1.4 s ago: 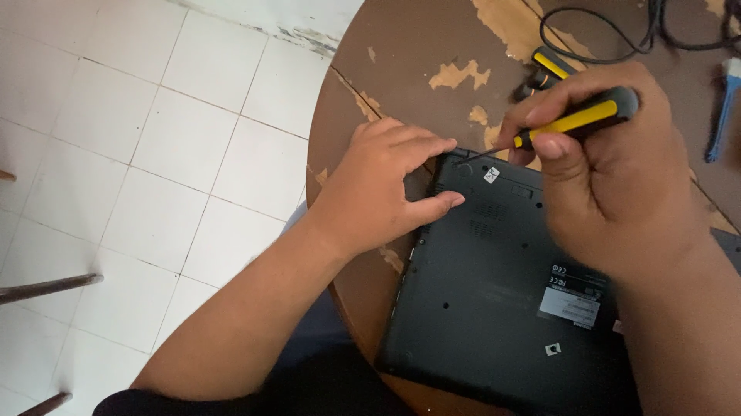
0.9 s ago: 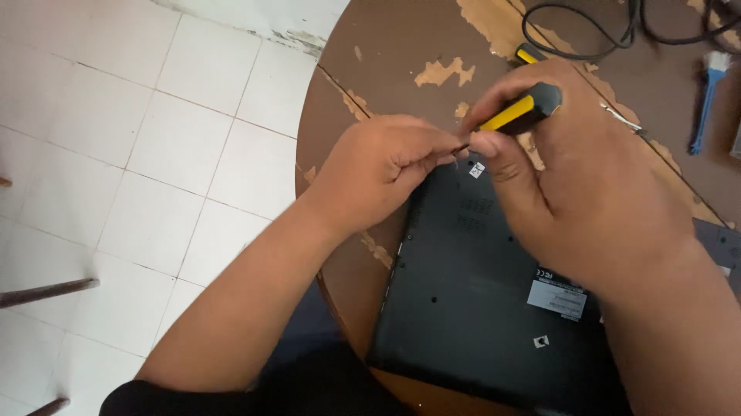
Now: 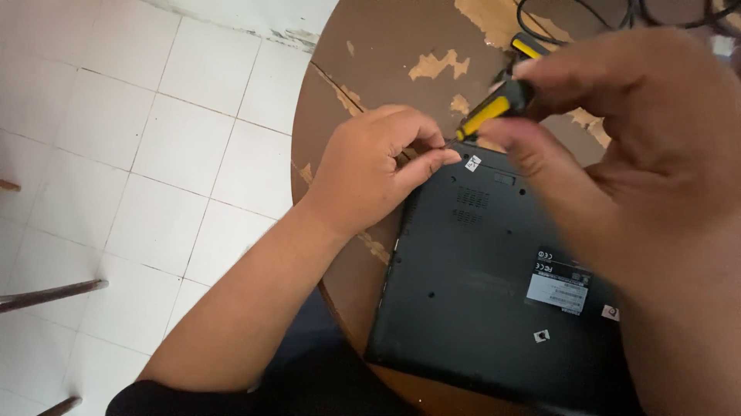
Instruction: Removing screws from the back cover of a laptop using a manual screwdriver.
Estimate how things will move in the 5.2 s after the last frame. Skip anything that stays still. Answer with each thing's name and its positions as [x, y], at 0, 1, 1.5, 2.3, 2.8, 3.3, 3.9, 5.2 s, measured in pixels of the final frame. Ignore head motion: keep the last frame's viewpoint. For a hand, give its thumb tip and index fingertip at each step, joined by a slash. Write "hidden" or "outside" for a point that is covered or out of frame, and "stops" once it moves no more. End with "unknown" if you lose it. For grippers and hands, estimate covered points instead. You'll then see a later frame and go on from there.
yellow and black screwdriver: [482, 119] [526, 92] [513, 96] [511, 97] [507, 100] [502, 106] [498, 123] [581, 66]
left hand: [455, 156]/[435, 153] [415, 124]/[442, 119] [422, 132]/[450, 124] [423, 134]/[451, 126] [423, 134]/[451, 127] [430, 140]/[455, 130] [451, 158]/[440, 157] [446, 157]/[451, 137]
right hand: [489, 131]/[542, 68] [556, 62]/[572, 14] [538, 81]/[549, 27] [539, 84]/[545, 30] [537, 82]/[532, 40] [547, 92]/[523, 66] [482, 146]/[543, 70] [598, 61]/[576, 31]

